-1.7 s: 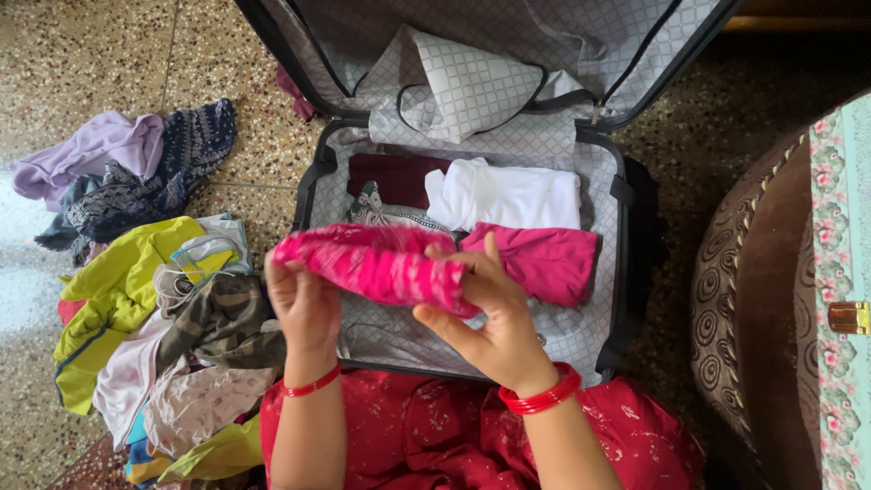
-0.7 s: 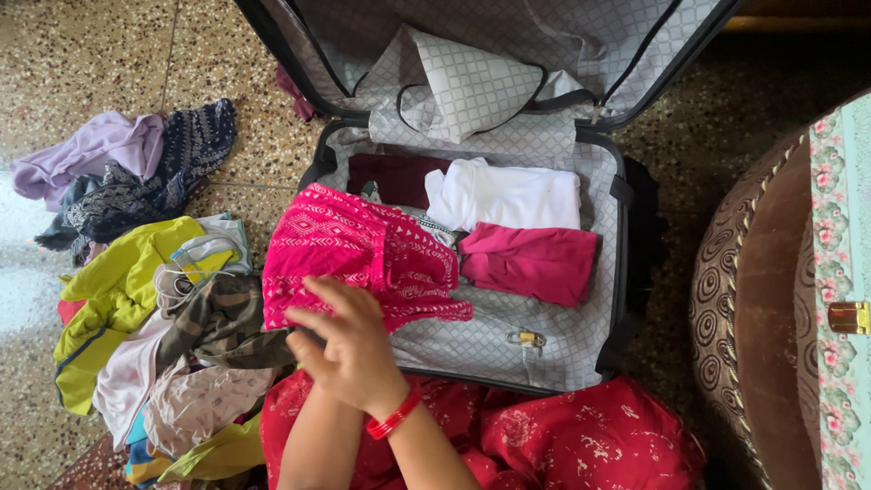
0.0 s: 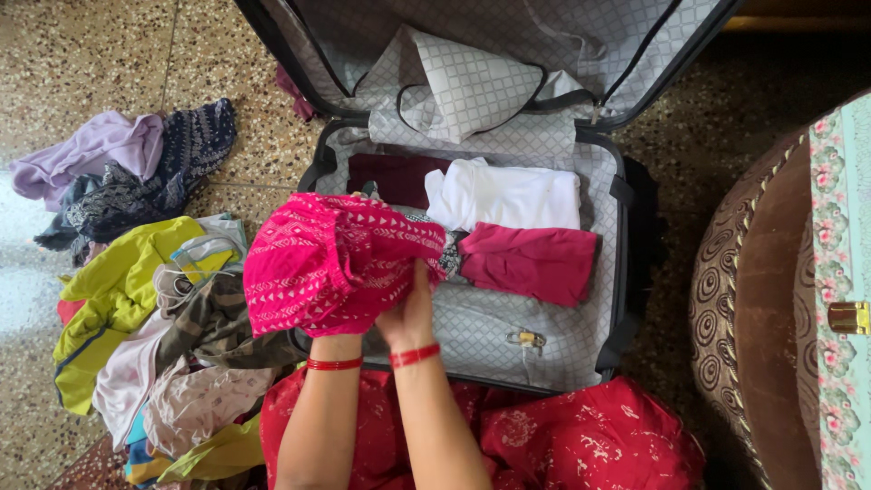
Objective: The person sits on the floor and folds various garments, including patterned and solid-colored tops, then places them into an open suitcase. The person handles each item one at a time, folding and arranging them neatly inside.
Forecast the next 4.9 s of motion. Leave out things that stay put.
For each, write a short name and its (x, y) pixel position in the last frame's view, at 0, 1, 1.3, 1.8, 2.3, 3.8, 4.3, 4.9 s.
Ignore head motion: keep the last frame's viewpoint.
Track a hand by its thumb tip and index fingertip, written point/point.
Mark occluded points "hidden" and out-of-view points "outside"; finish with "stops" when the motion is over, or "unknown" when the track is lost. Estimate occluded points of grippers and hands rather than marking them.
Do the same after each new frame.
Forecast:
bright pink patterned garment: (340, 263) (408, 259) (373, 257) (425, 248) (468, 243) (383, 214) stops
left hand: (319, 256)/(333, 226) (315, 263)/(335, 228) (322, 281)/(349, 245) (409, 254)/(401, 217) (426, 243)/(434, 233) (381, 242)/(367, 216) (388, 243)/(372, 219) (253, 229)/(219, 212)
right hand: (421, 260)/(397, 247) (494, 233)/(511, 219) (327, 310)/(320, 265) (412, 246)/(413, 242) (505, 236)/(498, 216) (391, 256)/(386, 223) (400, 270)/(395, 234) (296, 242)/(294, 216)

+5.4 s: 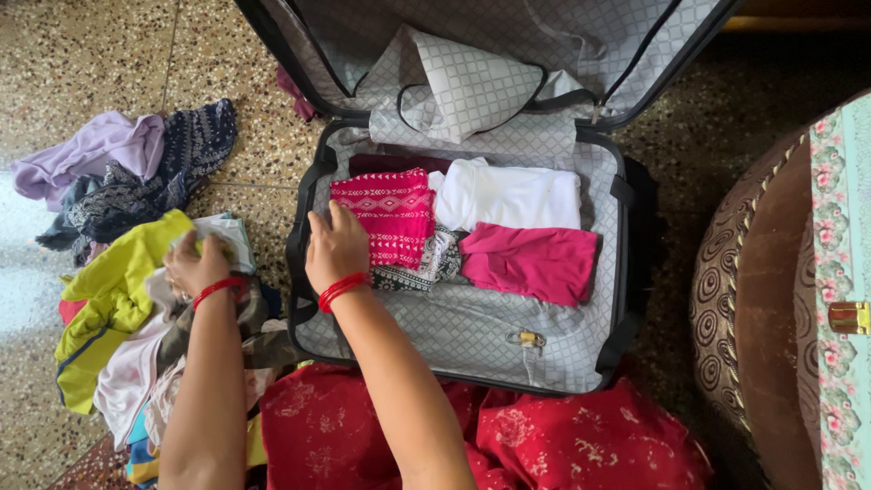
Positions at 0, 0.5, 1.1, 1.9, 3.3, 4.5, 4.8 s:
white garment with green and yellow trim: (214, 248) (296, 229) (528, 266) (479, 282) (474, 250) (406, 234) (381, 234)
left hand: (214, 235)/(194, 229) (330, 239)/(320, 209) (514, 285)/(506, 217) (437, 276)/(451, 252) (471, 333)/(474, 270) (372, 254)/(407, 233) (349, 263)/(370, 238)
right hand: (315, 235)/(314, 209) (323, 227)/(335, 174) (562, 251)/(552, 244) (516, 293)/(529, 250) (464, 271)/(476, 243) (405, 257)/(429, 219) (353, 300)/(364, 242)

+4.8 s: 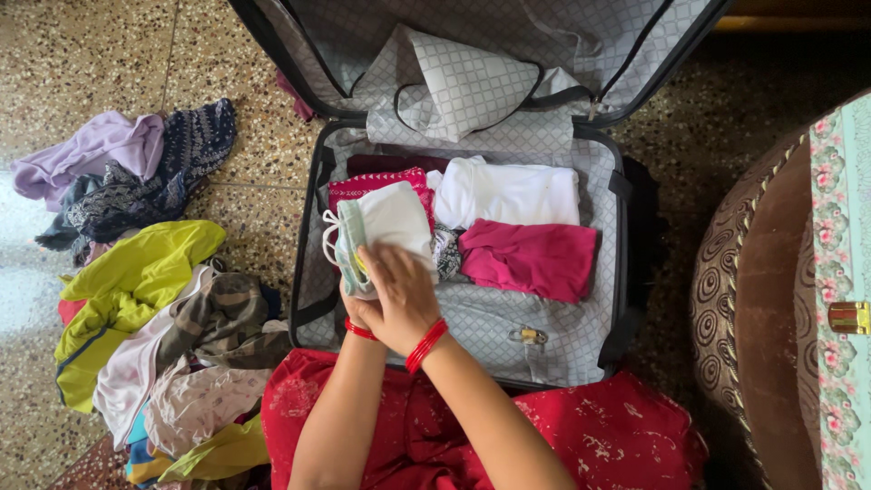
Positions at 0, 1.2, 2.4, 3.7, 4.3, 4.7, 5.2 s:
white garment with green and yellow trim: (381, 234) (558, 198) stops
pink-white top with striped cuffs: (132, 370) (132, 370) (132, 370) (126, 367) (152, 291) (365, 298) (436, 238)
left hand: (349, 263)/(370, 238) (518, 244)/(525, 211) (431, 238)/(425, 206) (170, 328)/(141, 347) (82, 281)/(76, 283) (382, 314)/(282, 279) (332, 251)/(341, 218)
right hand: (353, 301)/(364, 243) (531, 220)/(525, 199) (468, 232)/(474, 195) (287, 253)/(280, 226) (258, 268)/(262, 206) (299, 248)/(283, 186) (528, 192)/(519, 143)

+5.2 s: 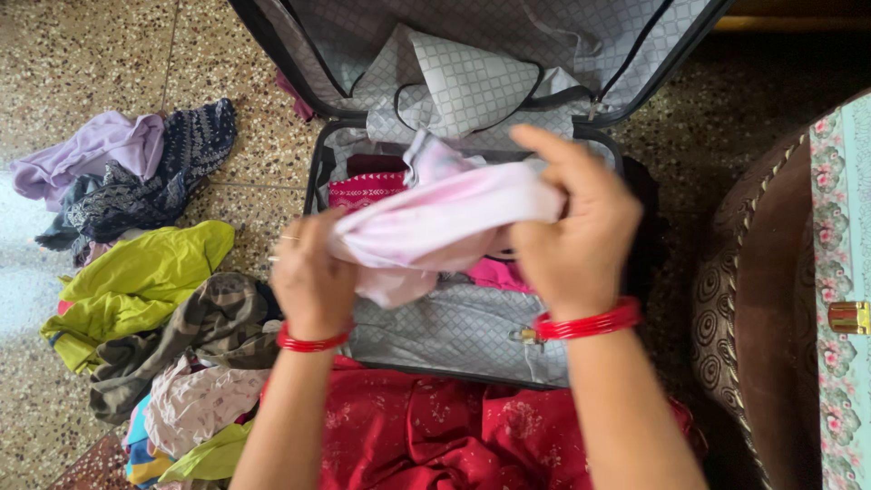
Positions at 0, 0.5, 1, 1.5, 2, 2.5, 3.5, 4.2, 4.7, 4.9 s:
pink-white top with striped cuffs: (435, 220) (425, 318) (474, 255) (474, 254) (474, 253) (474, 253) (475, 258) (477, 240) (456, 227) (453, 246)
left hand: (331, 245)/(340, 211) (313, 255)/(335, 227) (415, 262)/(410, 244) (428, 280)/(415, 265) (425, 271)/(428, 254) (427, 273)/(424, 255) (335, 245)/(339, 216) (300, 222)/(306, 212) (306, 247)/(255, 206) (338, 242)/(337, 224)
right hand: (528, 182)/(519, 133) (562, 258)/(538, 261) (528, 257)/(541, 232) (528, 268)/(535, 258) (532, 252)/(534, 247) (528, 253)/(531, 246) (631, 238)/(598, 229) (652, 232)/(653, 213) (582, 248)/(610, 194) (569, 229)/(561, 218)

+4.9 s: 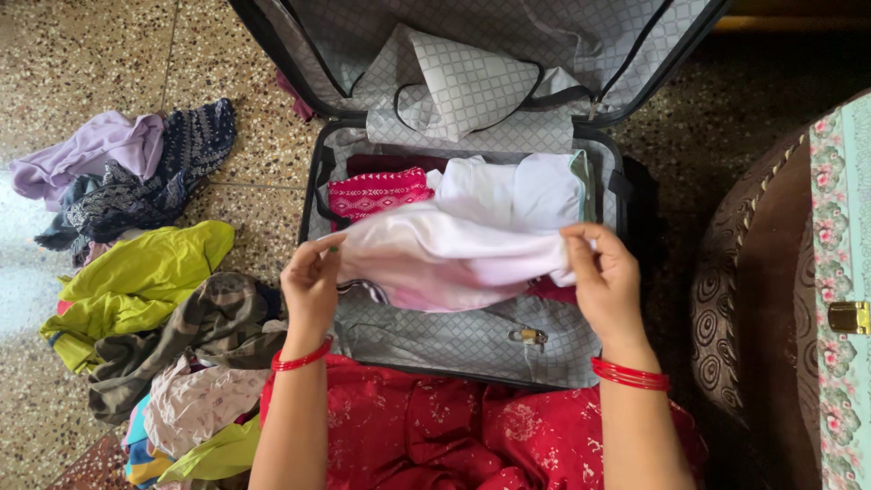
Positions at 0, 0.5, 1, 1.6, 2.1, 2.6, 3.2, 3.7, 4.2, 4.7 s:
pink-white top with striped cuffs: (452, 255) (473, 234) (467, 249) (469, 283) (444, 299) (461, 271) (470, 322) (499, 292) (500, 327) (498, 331)
left hand: (337, 248)/(336, 230) (317, 259)/(303, 250) (369, 244)/(368, 249) (429, 324)/(359, 221) (405, 309)/(414, 276) (421, 293)/(386, 242) (433, 325)/(431, 312) (462, 314)/(474, 308) (478, 337)/(487, 311) (460, 345)/(483, 304)
right hand: (568, 235)/(560, 224) (609, 246)/(622, 221) (564, 236)/(563, 218) (487, 330)/(450, 294) (538, 237)/(501, 224) (494, 281)/(517, 231) (507, 335)/(504, 305) (534, 302)/(529, 298) (512, 329)/(514, 323) (509, 345)/(518, 315)

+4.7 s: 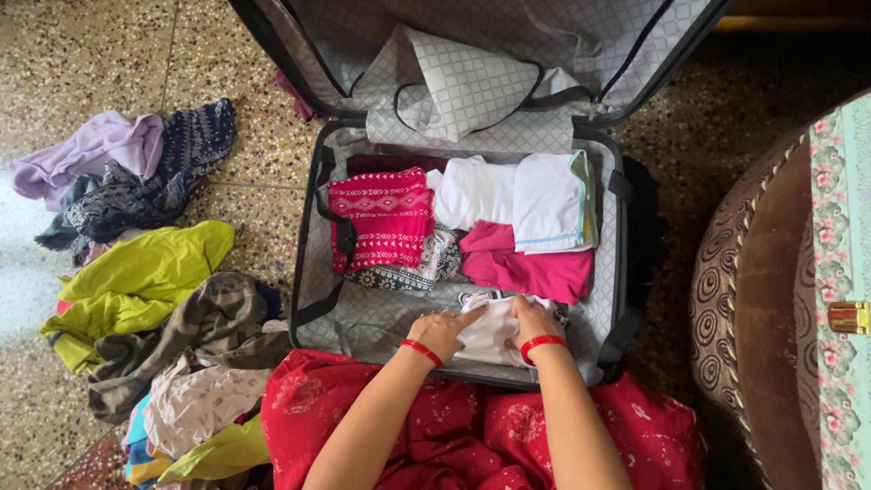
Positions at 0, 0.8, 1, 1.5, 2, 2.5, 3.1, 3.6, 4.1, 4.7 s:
pink-white top with striped cuffs: (498, 331) (517, 331) stops
pale pink floral garment: (199, 404) (199, 404) (208, 391) (178, 400) (176, 346) (409, 269) (475, 267) (455, 267) (461, 275) (512, 300)
left hand: (460, 344)/(483, 304) (253, 324)/(213, 303) (201, 383)/(146, 390) (125, 415)/(113, 421) (134, 422)/(77, 437) (347, 316)/(354, 251) (379, 282)/(359, 258) (477, 339)/(458, 295) (486, 304)/(485, 291) (315, 294)/(323, 268)
right hand: (509, 344)/(518, 315) (282, 297)/(263, 279) (251, 337)/(234, 312) (269, 317)/(261, 291) (253, 357)/(259, 270) (419, 267)/(438, 193) (574, 284)/(578, 252) (485, 333)/(478, 296) (547, 287)/(540, 256) (701, 300)/(710, 288)

